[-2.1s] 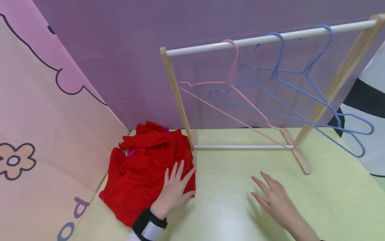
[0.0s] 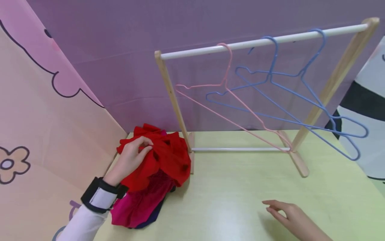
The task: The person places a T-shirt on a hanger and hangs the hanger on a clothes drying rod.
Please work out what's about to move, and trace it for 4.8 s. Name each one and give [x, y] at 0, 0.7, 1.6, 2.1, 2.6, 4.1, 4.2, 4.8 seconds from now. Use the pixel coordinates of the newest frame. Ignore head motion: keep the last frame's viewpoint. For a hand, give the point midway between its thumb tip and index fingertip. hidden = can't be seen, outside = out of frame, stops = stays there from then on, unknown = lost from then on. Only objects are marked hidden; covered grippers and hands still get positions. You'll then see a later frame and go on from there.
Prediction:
red T-shirt: [161, 157] [175, 143] [205, 142] [231, 160] [218, 185] [223, 195] [223, 193] [230, 185]
left hand: [153, 147] [169, 106] [195, 99] [198, 115] [200, 151] [195, 176] [190, 170] [185, 156]
right hand: [265, 205] [255, 195] [241, 147] [270, 151] [253, 194] [252, 191] [258, 185] [286, 165]

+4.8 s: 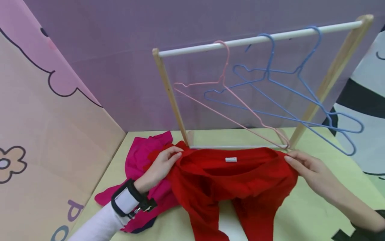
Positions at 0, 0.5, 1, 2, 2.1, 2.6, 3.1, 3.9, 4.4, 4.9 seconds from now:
red T-shirt: [229, 182] [225, 189] [226, 192] [212, 193] [212, 193] [212, 194] stops
pink hanger: [225, 101] [225, 101] [225, 101] [225, 101] [225, 101] [224, 101] [227, 96] [285, 124] [290, 161] [279, 166]
left hand: [184, 154] [189, 169] [196, 171] [197, 170] [196, 170] [197, 172] [198, 174] [195, 172] [194, 169] [197, 175]
right hand: [284, 161] [276, 168] [272, 170] [268, 126] [262, 120] [253, 109] [256, 102] [324, 131] [337, 157] [321, 166]

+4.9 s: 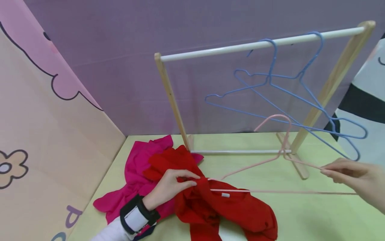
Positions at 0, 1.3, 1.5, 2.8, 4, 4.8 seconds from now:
red T-shirt: [211, 201] [210, 199] [208, 195] [205, 190] [212, 192] [214, 197]
pink hanger: [282, 171] [219, 172] [217, 164] [202, 153] [194, 160] [210, 167]
left hand: [199, 180] [202, 174] [204, 166] [198, 157] [188, 166] [204, 171]
right hand: [324, 172] [255, 177] [252, 170] [237, 190] [284, 183] [258, 174]

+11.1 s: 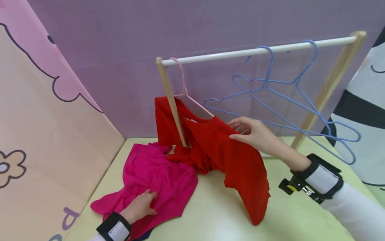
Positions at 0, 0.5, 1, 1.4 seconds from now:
left hand: [157, 208] [156, 198] [165, 168] [163, 143]
right hand: [230, 131] [246, 149] [261, 181] [264, 197]

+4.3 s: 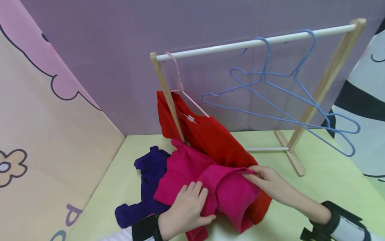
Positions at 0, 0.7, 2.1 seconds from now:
magenta T-shirt: [214, 187] [223, 188] hidden
left hand: [211, 204] [200, 187] unknown
right hand: [245, 179] [264, 169] unknown

